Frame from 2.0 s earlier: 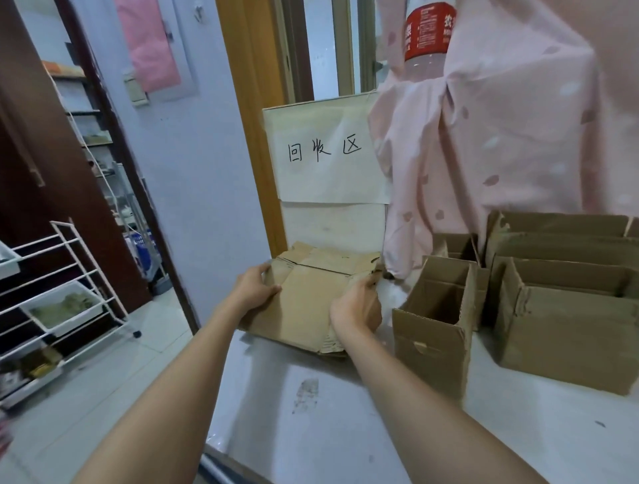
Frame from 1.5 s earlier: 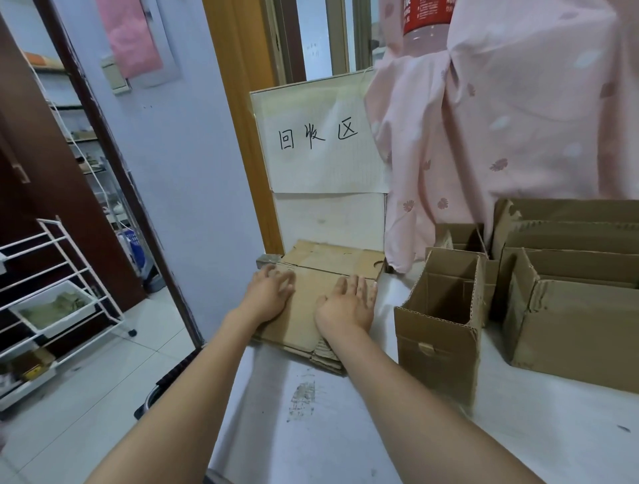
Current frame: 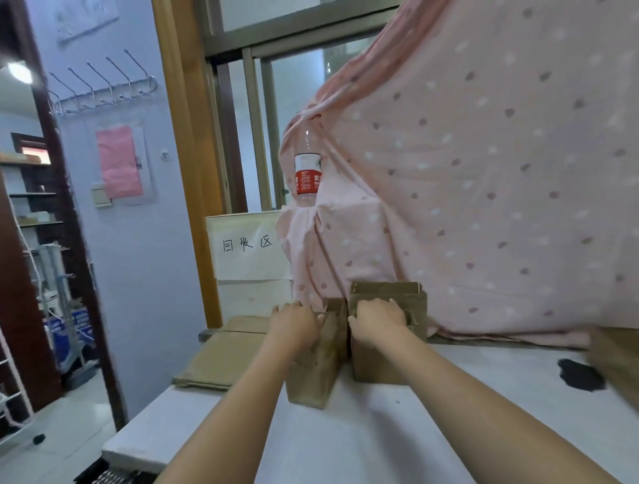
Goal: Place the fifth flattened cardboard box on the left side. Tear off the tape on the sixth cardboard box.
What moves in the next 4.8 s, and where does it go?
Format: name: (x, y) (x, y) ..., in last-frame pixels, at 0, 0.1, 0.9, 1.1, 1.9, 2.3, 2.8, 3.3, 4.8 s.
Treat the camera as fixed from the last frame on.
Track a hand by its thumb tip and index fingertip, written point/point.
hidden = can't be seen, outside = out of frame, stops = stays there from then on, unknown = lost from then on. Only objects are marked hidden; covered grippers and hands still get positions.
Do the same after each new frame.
small cardboard box: (379, 353) (379, 353) (388, 349) (395, 352) (450, 396) (454, 406) stops
left hand: (319, 313)/(303, 313) (342, 314)/(326, 313) (395, 336)/(399, 330) (408, 333)/(405, 329) (461, 356)/(460, 336) (490, 405)/(470, 346) (490, 409)/(472, 346) (493, 413)/(474, 347) (492, 412)/(466, 345)
right hand: (354, 313)/(363, 314) (378, 314)/(388, 316) (419, 362)/(417, 355) (419, 367)/(430, 331) (469, 396)/(469, 344) (495, 365)/(484, 362) (506, 369)/(486, 362) (494, 369)/(497, 374) (491, 362)/(481, 357)

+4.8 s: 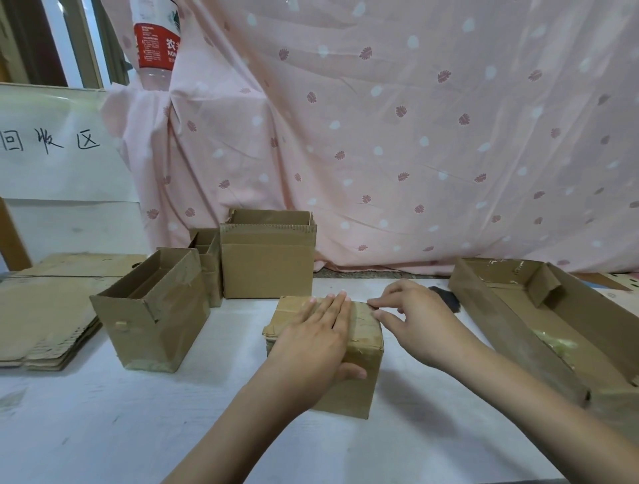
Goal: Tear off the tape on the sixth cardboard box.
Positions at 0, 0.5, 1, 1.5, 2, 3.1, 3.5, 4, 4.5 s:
small cardboard box: (332, 356) (333, 356) (330, 355) (330, 354) (335, 352) (335, 346) (334, 340) (339, 338) (342, 343)
strip of clear tape: (366, 317) (369, 316) (371, 320) (398, 326) (427, 330) (445, 288) (422, 278) (432, 286) (447, 298)
left hand: (369, 361)/(351, 287) (369, 361)/(354, 289) (369, 359)/(353, 288) (365, 359)/(352, 286) (352, 356)/(341, 283) (312, 345)/(303, 300) (307, 340)/(314, 261) (323, 330)/(332, 275) (354, 338)/(354, 288)
right hand: (375, 305)/(366, 298) (377, 307)/(375, 317) (368, 317)/(370, 300) (402, 316)/(404, 325) (419, 309)/(432, 312) (433, 278)/(403, 252) (412, 294)/(400, 271) (403, 293)/(405, 299) (411, 295)/(402, 292)

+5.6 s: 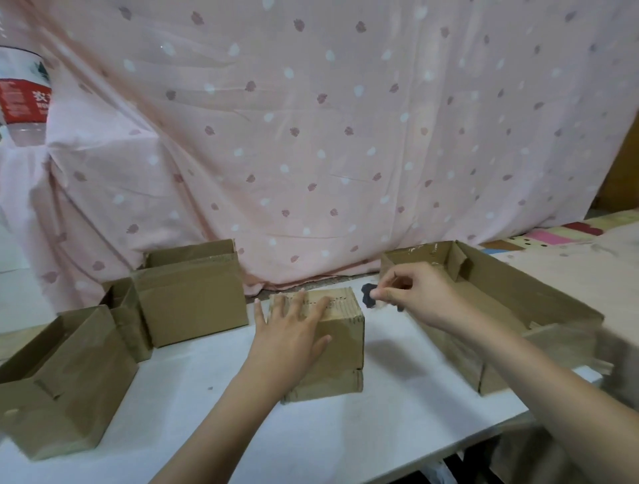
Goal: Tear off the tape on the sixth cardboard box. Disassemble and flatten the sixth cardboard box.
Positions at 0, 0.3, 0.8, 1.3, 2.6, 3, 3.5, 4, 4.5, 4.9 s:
small cardboard box: (321, 346) (364, 337) (377, 332) (373, 331) (333, 356) (312, 327) (294, 345) (292, 348) (303, 365) (308, 385)
strip of clear tape: (379, 298) (445, 280) (456, 298) (454, 309) hidden hidden hidden hidden hidden hidden
left hand: (330, 331)/(325, 289) (374, 318)/(370, 280) (384, 322)/(378, 286) (375, 324)/(374, 284) (333, 305)/(335, 298) (260, 292)/(263, 263) (273, 341)/(255, 324) (237, 342)/(263, 331) (269, 352)/(261, 345) (280, 388)/(267, 352)
right hand: (367, 295)/(380, 298) (431, 266)/(442, 284) (454, 312)/(451, 296) (449, 312)/(449, 312) (323, 285)/(337, 307) (341, 289)/(332, 284) (299, 302)/(293, 291) (340, 334)/(344, 326) (329, 339)/(329, 348) (335, 375)/(356, 363)

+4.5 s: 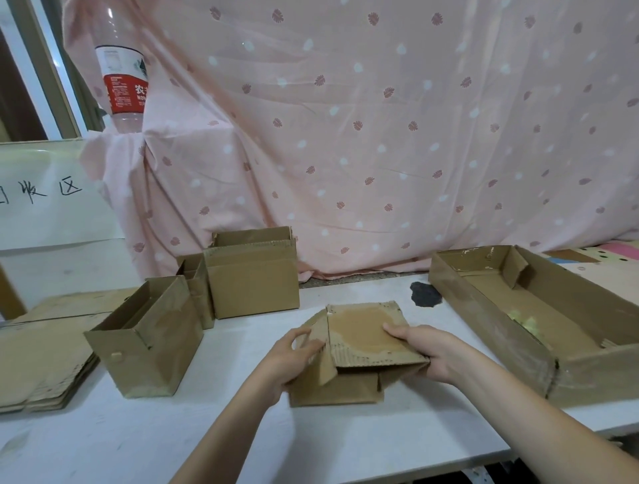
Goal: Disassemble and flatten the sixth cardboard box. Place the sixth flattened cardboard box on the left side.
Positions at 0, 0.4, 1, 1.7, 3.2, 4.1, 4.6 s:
small cardboard box: (354, 352) (357, 372) (332, 363) (327, 360) (296, 340) outside (61, 327)
left hand: (323, 335)/(315, 329) (331, 371)/(319, 336) (331, 360)/(324, 358) (321, 356)/(308, 334) (254, 367)/(246, 345) outside outside
right hand: (381, 331)/(379, 340) (384, 366)/(404, 358) (356, 349)/(367, 338) (328, 346)/(335, 326) (331, 331)/(336, 310) (13, 318)/(57, 260) (50, 345)/(81, 310)

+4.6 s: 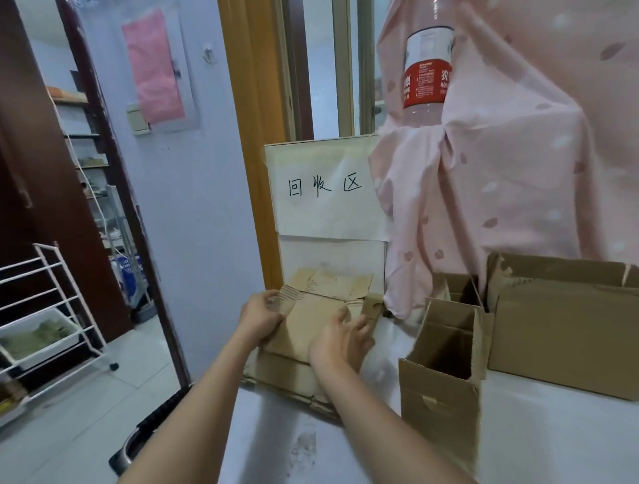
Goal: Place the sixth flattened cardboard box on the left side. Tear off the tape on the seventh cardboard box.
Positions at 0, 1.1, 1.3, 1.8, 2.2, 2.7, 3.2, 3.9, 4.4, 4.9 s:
tall wide cardboard box: (564, 327) (564, 327) (564, 327) (564, 327) (564, 327) (577, 327) (557, 325) outside outside outside
left hand: (282, 313)/(279, 292) (299, 311)/(295, 296) (280, 309)/(275, 296) (406, 328)/(378, 319) (628, 366)/(560, 346) (622, 339)/(603, 275) (613, 304)/(614, 286) outside outside outside
right hand: (323, 340)/(346, 311) (322, 328)/(333, 299) (315, 319)/(317, 301) (446, 340)/(437, 296) outside outside outside outside outside outside

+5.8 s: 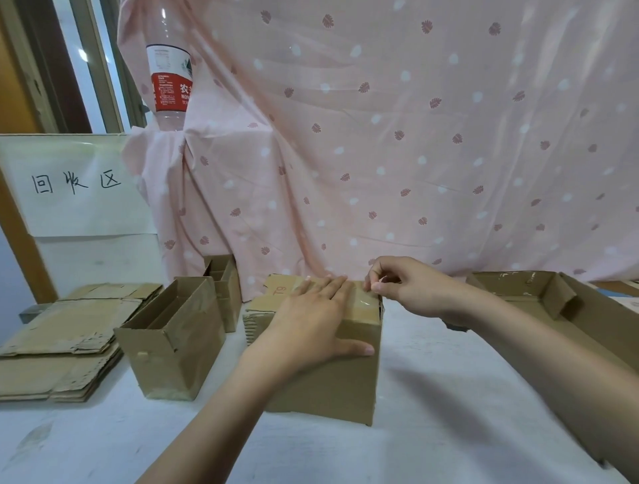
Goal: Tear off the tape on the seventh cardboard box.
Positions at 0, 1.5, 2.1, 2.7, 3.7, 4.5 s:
tall wide cardboard box: (318, 351) (343, 343) (383, 358) (385, 354) (382, 346) (374, 346)
strip of clear tape: (366, 295) (398, 275) (379, 302) (372, 293) (384, 282) (375, 285)
left hand: (374, 343)/(353, 268) (375, 331)/(372, 258) (359, 343)/(337, 293) (374, 336)/(347, 272) (381, 329)/(357, 273) (360, 336)/(346, 273)
right hand: (372, 285)/(374, 292) (404, 270)/(395, 235) (374, 294)/(378, 289) (371, 275)/(357, 280) (391, 272)/(390, 277) (372, 287)/(362, 275)

